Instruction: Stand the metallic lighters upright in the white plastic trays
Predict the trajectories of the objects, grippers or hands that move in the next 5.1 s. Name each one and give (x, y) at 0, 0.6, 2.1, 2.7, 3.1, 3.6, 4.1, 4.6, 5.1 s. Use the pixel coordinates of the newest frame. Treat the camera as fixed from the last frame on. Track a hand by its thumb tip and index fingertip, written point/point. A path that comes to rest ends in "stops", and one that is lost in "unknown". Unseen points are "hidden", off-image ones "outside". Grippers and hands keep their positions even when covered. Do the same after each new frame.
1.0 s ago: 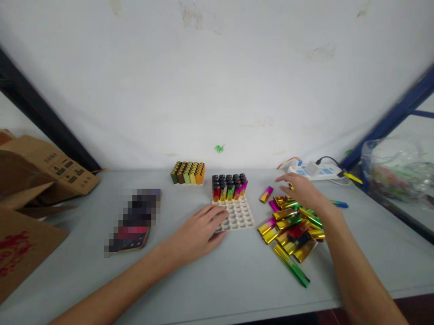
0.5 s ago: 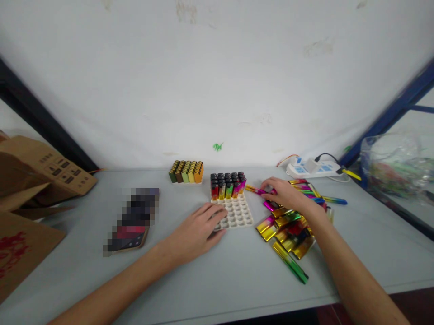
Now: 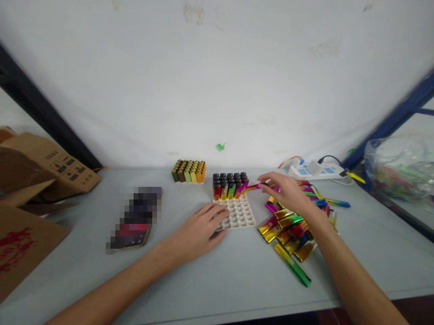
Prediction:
pink and gold lighter: hidden hidden (273, 192) (273, 192) (273, 192) (262, 191) (240, 183) (232, 204) (219, 205)
green and gold lighter: (294, 266) (294, 266) (294, 266) (269, 235) (266, 239) stops
left hand: (225, 230)/(233, 216) (225, 230)/(233, 216) (225, 229)/(233, 215) (225, 228)/(233, 214) (225, 228)/(233, 214) (225, 229)/(234, 215) (226, 230)/(235, 215) (226, 222)/(227, 214) (221, 212)/(220, 207)
right hand: (261, 186)/(259, 183) (249, 190)/(246, 185) (270, 250)/(258, 210) (257, 220)/(264, 220) (256, 201)/(264, 207) (260, 185)/(261, 199) (240, 187)/(231, 176) (226, 207)/(230, 201) (220, 210)/(220, 203)

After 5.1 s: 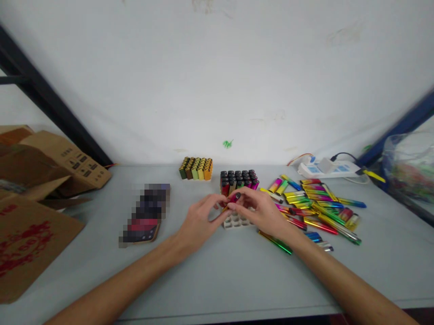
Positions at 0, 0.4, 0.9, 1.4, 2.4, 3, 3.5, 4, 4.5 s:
pink and gold lighter: (227, 202) (231, 200) (218, 192) (220, 194) (227, 192) hidden hidden hidden (227, 193)
green and gold lighter: (276, 242) (276, 242) (276, 242) (278, 240) (256, 200) (239, 201) (236, 193) stops
left hand: (230, 210)/(228, 205) (233, 210)/(229, 196) (223, 197)/(222, 195) (224, 198)/(224, 192) (225, 198)/(230, 186) (235, 207)/(233, 198) (231, 197)/(237, 193) (232, 196)/(237, 191) (230, 191)/(235, 186)
right hand: (229, 208)/(228, 200) (236, 205)/(228, 190) (259, 199)/(267, 206) (279, 249)/(280, 235) (251, 205)/(251, 199) (242, 207)/(241, 198) (243, 218)/(249, 216) (246, 232)/(246, 218) (277, 184)/(279, 185)

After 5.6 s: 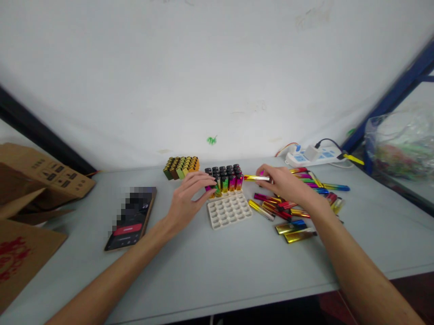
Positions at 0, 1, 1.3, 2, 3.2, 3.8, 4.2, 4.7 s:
silver and gold lighter: (256, 178) (227, 187) stops
right hand: (257, 181)/(257, 178) (228, 190)/(227, 185) (230, 185)/(228, 176) (228, 188)/(224, 177) (227, 188)/(226, 182) (228, 188)/(226, 181) (227, 188)/(222, 184) (251, 171)/(248, 166)

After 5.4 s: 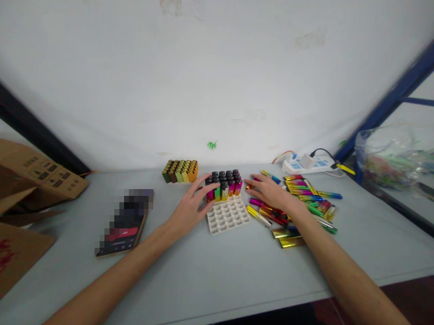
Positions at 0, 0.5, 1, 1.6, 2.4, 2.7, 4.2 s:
pink and gold lighter: (252, 187) (255, 188) (251, 184) (232, 189) (225, 180) stops
green and gold lighter: (266, 184) (266, 184) (266, 184) (266, 184) (266, 184) (262, 198) (238, 191)
right hand: (248, 191)/(243, 183) (249, 194)/(253, 189) (251, 184)/(247, 173) (238, 191)/(232, 185) (251, 180)/(247, 176) (255, 191)/(258, 180) (243, 191)/(234, 184)

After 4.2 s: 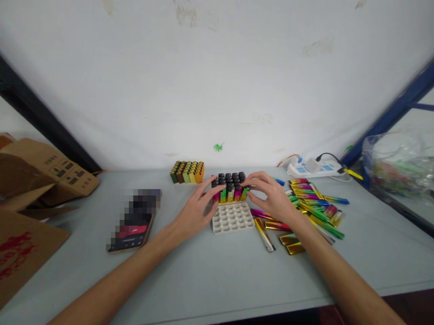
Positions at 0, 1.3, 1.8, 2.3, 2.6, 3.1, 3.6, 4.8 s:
white plastic tray with rows of lighters: (230, 195) (228, 195) (223, 185) stops
green and gold lighter: (245, 192) (244, 193) (236, 181) stops
pink and gold lighter: (261, 214) (261, 214) (261, 214) (261, 214) (260, 204) (255, 196) (239, 193) (217, 197)
left hand: (215, 201)/(226, 188) (217, 202)/(226, 188) (212, 191)/(219, 176) (217, 213)/(217, 201) (221, 232)/(227, 208) (227, 229)/(230, 204) (229, 229)/(227, 196) (225, 225)/(220, 197)
right hand: (249, 192)/(240, 186) (251, 191)/(243, 189) (239, 193)/(233, 177) (262, 213)/(263, 201) (261, 206)/(262, 205) (253, 199)/(251, 194) (239, 197)/(239, 191) (253, 208)/(260, 203)

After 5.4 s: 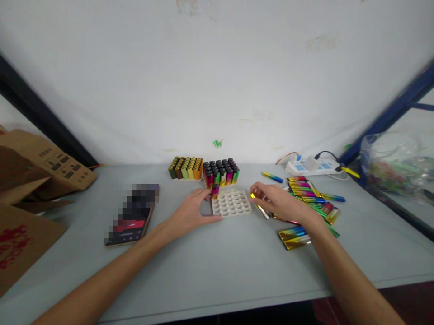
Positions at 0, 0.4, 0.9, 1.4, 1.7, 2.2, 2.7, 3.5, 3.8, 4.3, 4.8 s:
white plastic tray: (231, 203) (233, 205) (241, 216) (241, 217) (235, 210) stops
silver and gold lighter: (260, 205) (245, 191) (235, 196) (234, 198) (228, 194) stops
blue and gold lighter: (273, 177) (273, 177) (273, 177) (273, 177) (273, 177) (273, 177) (267, 176) (241, 195) (239, 196) (236, 191) (237, 191)
left hand: (222, 218)/(216, 195) (223, 220)/(218, 194) (232, 233)/(229, 204) (231, 232)/(228, 203) (226, 224)/(222, 199) stops
right hand: (251, 200)/(252, 198) (246, 194)/(238, 182) (233, 202)/(231, 195) (233, 205)/(231, 199) (254, 194)/(250, 186) (273, 191)/(278, 182) (260, 186)/(260, 178) (245, 198)/(237, 188) (236, 199)/(231, 190) (234, 197)/(233, 188) (234, 198)/(236, 195)

